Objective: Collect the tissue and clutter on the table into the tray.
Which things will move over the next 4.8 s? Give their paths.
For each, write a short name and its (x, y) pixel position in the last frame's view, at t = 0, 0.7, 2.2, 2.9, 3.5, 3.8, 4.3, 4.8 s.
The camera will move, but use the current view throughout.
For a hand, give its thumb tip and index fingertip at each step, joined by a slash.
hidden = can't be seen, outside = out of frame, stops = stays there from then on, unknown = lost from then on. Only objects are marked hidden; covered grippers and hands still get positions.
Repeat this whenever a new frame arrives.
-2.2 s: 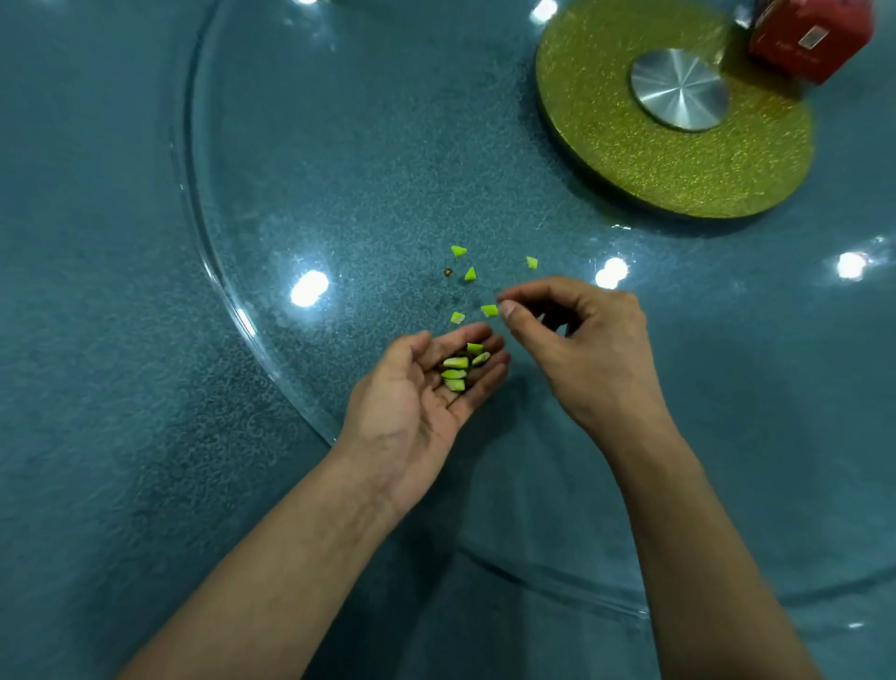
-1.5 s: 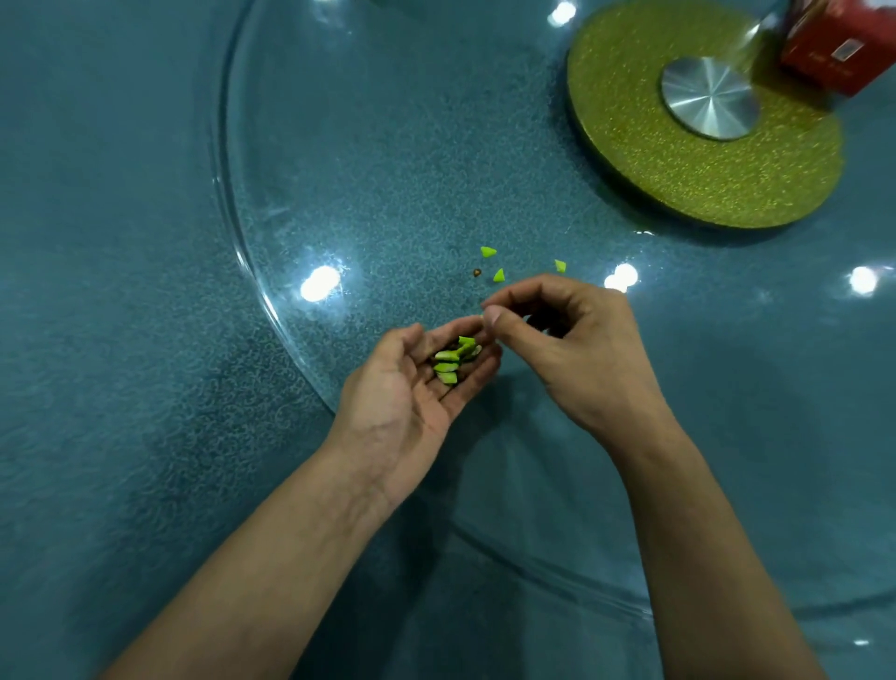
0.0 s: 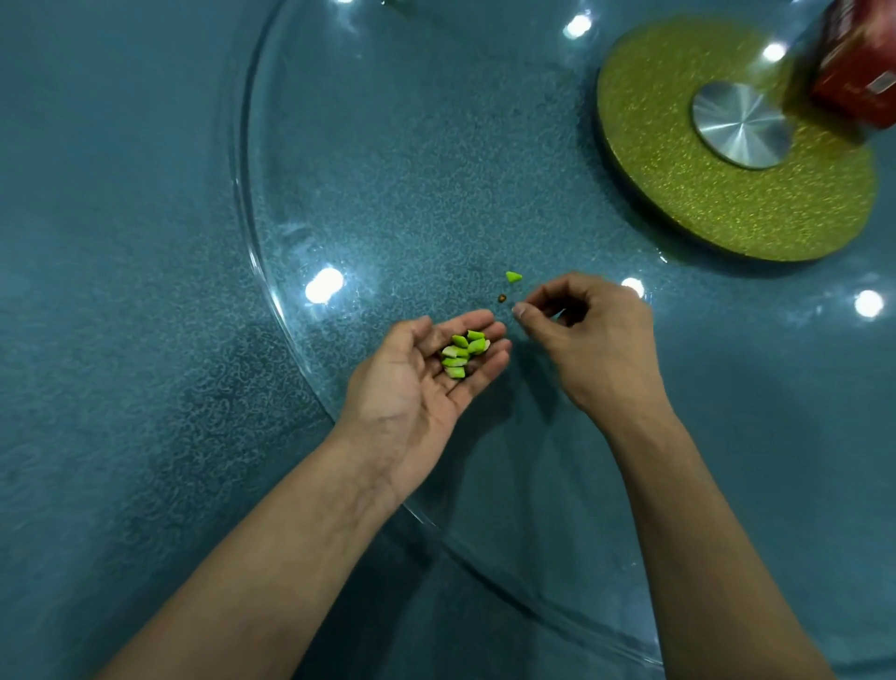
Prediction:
green vegetable scraps: (463, 353) (461, 343) (508, 349) (542, 363) (647, 528) (702, 660) outside outside
left hand: (434, 323)/(495, 326) (433, 315)/(491, 318) (481, 321)/(539, 326) (517, 332)/(572, 336) (630, 486)/(692, 514) (707, 631)/(725, 648) outside outside
right hand: (517, 304)/(525, 307) (504, 300)/(503, 294) (584, 293)/(584, 280) (579, 338)/(571, 345) (756, 553)/(746, 526) outside outside outside

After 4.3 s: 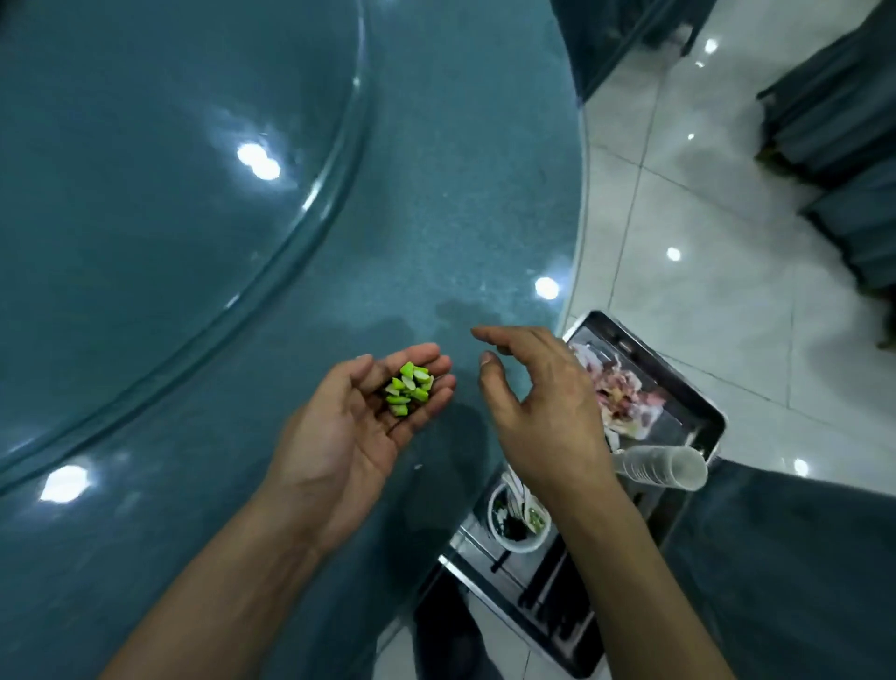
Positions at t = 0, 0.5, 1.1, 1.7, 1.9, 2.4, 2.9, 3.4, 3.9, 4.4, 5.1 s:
green vegetable scraps: (407, 388) (575, 476) (565, 464) (575, 466) (577, 463) (577, 463) (577, 463) (577, 463) hidden hidden hidden
glass turntable with gold center: (98, 168) (98, 168) (98, 168) (98, 168) (98, 168) (98, 168) (98, 168) (98, 168) (98, 168) (98, 168) outside
left hand: (375, 360)/(436, 358) (562, 449)/(609, 460) (555, 448)/(583, 458) (566, 446)/(565, 452) (580, 453)/(581, 455) (592, 457)/(613, 447) (521, 437)/(556, 413) (276, 445)/(286, 391) outside outside outside
right hand: (488, 357)/(478, 330) (663, 446)/(648, 423) (623, 489)/(613, 471) (619, 486)/(612, 470) (621, 482)/(614, 466) (636, 459)/(629, 434) (586, 421)/(574, 388) (373, 378)/(359, 346) (170, 392)/(153, 352) (168, 391)/(175, 337) (88, 419)/(106, 384)

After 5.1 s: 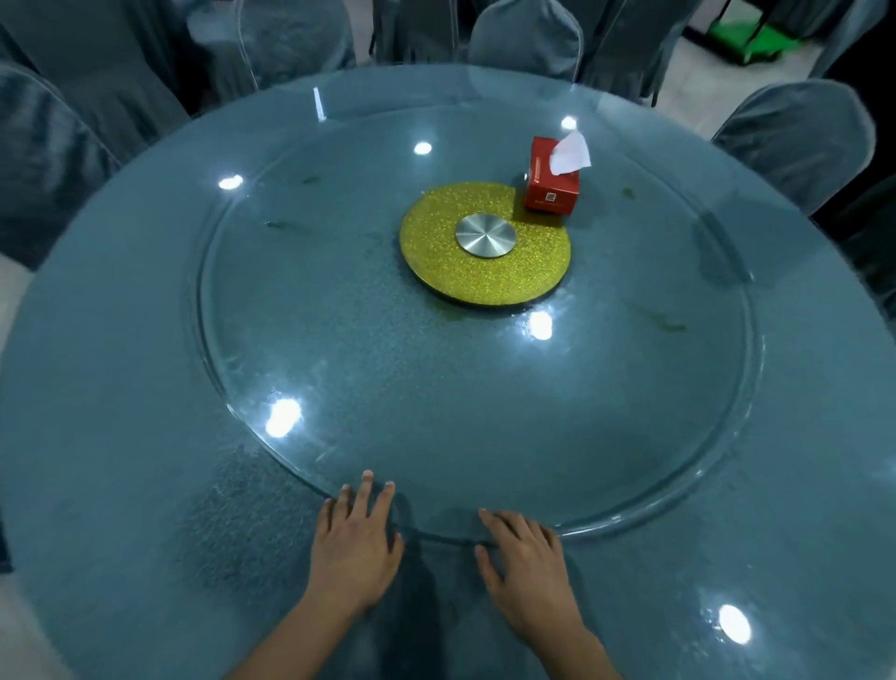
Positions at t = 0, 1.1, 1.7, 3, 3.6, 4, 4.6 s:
red tissue box: (553, 178) (576, 197) (589, 212) (598, 240) (592, 258) stops
white paper tissue: (570, 154) (570, 154) (570, 154) (570, 154) (570, 154) (570, 154) (626, 212)
left hand: (396, 529)/(385, 483) (469, 532)/(472, 479) (474, 503)/(477, 453) (529, 397)/(533, 357) (574, 297)/(579, 261) (573, 289)/(580, 256) (562, 297)/(576, 257)
right hand: (484, 546)/(487, 521) (535, 498)/(549, 463) (564, 485)/(580, 453) (598, 400)/(612, 378) (597, 410)/(598, 396) (625, 333)/(630, 320) (644, 234)/(638, 229)

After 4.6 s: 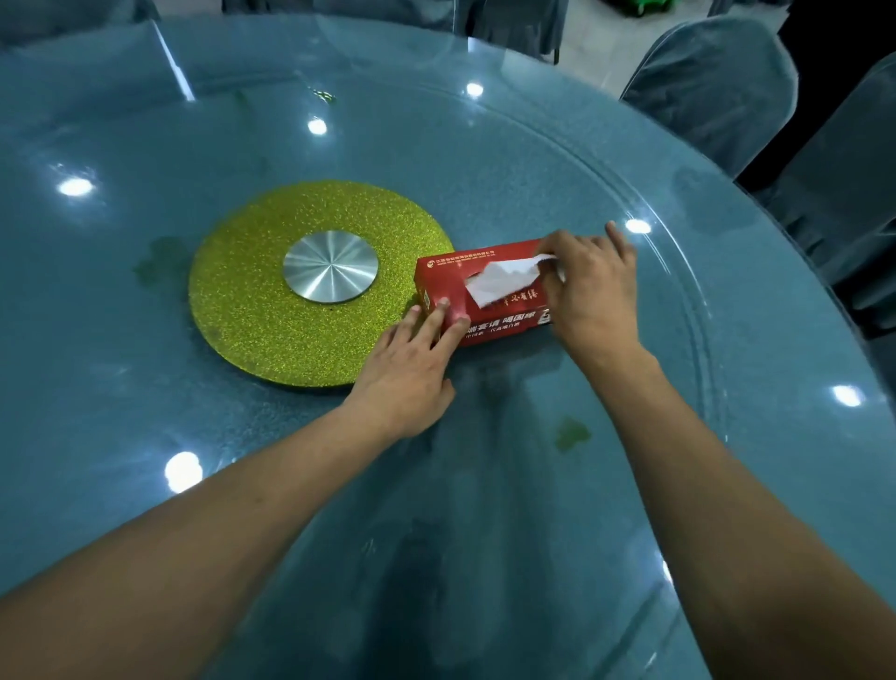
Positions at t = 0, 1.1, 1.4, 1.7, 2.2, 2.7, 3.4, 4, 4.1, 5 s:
white paper tissue: (505, 279) (497, 336) (516, 335) (552, 430) (535, 487) (603, 484) (598, 413) (579, 528) (575, 562) (584, 585)
left hand: (449, 372)/(463, 305) (450, 374)/(462, 304) (461, 384)/(461, 303) (521, 436)/(523, 332) (470, 432)/(501, 416) (508, 479)/(512, 446) (536, 575)/(524, 470) (515, 586)/(508, 480) (513, 593)/(506, 484) (533, 574)/(514, 466)
right hand: (558, 263)/(549, 254) (527, 317)/(508, 306) (544, 336)/(537, 314) (553, 395)/(556, 372) (550, 457)/(530, 432) (614, 502)/(602, 452) (570, 405)/(574, 378) (544, 514)/(531, 485) (541, 547)/(527, 513) (566, 553)/(549, 521)

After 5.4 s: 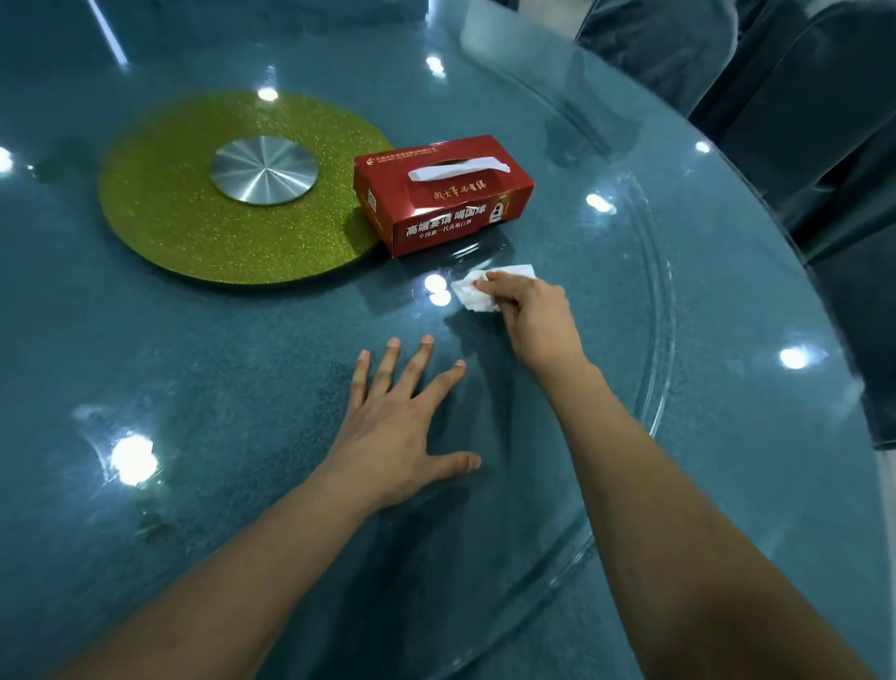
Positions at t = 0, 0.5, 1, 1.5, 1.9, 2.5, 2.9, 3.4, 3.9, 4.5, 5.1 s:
white paper tissue: (493, 287) (541, 412) (549, 405) (489, 419) (226, 659) (205, 432) (188, 420) (226, 566) (198, 442) (202, 417) (272, 573)
left hand: (482, 450)/(460, 348) (479, 452)/(460, 353) (342, 544)/(332, 455) outside/(59, 525) outside/(39, 541) outside/(37, 542) (172, 478)/(155, 399) outside/(176, 581) (181, 517)/(169, 439) (172, 488)/(180, 408) outside/(158, 571)
right hand: (504, 299)/(482, 286) (540, 435)/(517, 412) (547, 428)/(522, 405) (504, 445)/(484, 413) outside/(188, 670) (212, 460)/(185, 430) (210, 440)/(189, 414) (242, 628)/(211, 574) (203, 474)/(198, 438) (209, 432)/(191, 422) (296, 614)/(259, 578)

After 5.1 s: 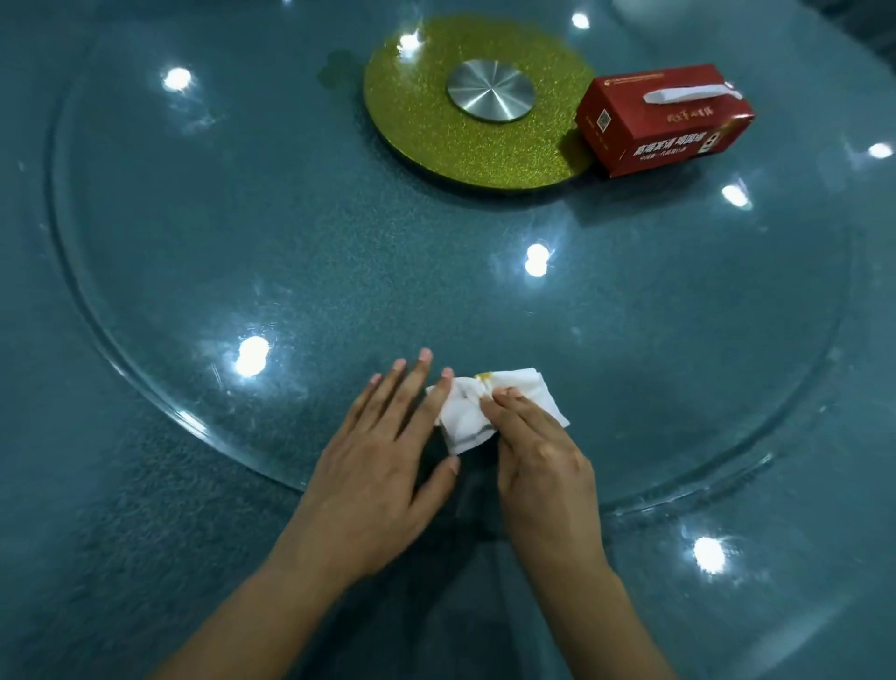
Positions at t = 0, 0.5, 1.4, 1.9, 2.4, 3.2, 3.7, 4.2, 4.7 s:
glass turntable with gold center: (491, 90) (492, 89) (493, 89) (486, 87) (485, 87) (479, 81) (476, 78) (480, 66) (480, 66)
red tissue box: (664, 119) (666, 113) (657, 84) (642, 63) (624, 43) (590, 6) outside outside outside
white paper tissue: (494, 405) (520, 407) (530, 373) (526, 372) (514, 367) (494, 351) (477, 308) (460, 254) (470, 261)
left hand: (452, 454)/(442, 369) (351, 404)/(330, 332) (380, 409)/(360, 340) (401, 422)/(370, 355) (389, 388)/(375, 315) (385, 389)/(377, 339) (404, 362)/(396, 295) (450, 384)/(433, 328) (446, 277)/(444, 259)
right hand: (506, 441)/(488, 405) (502, 431)/(509, 404) (537, 400)/(531, 371) (527, 401)/(523, 371) (516, 396)/(512, 366) (498, 372)/(499, 346) (482, 325)/(483, 297) (469, 267)/(472, 251) (478, 288)/(472, 267)

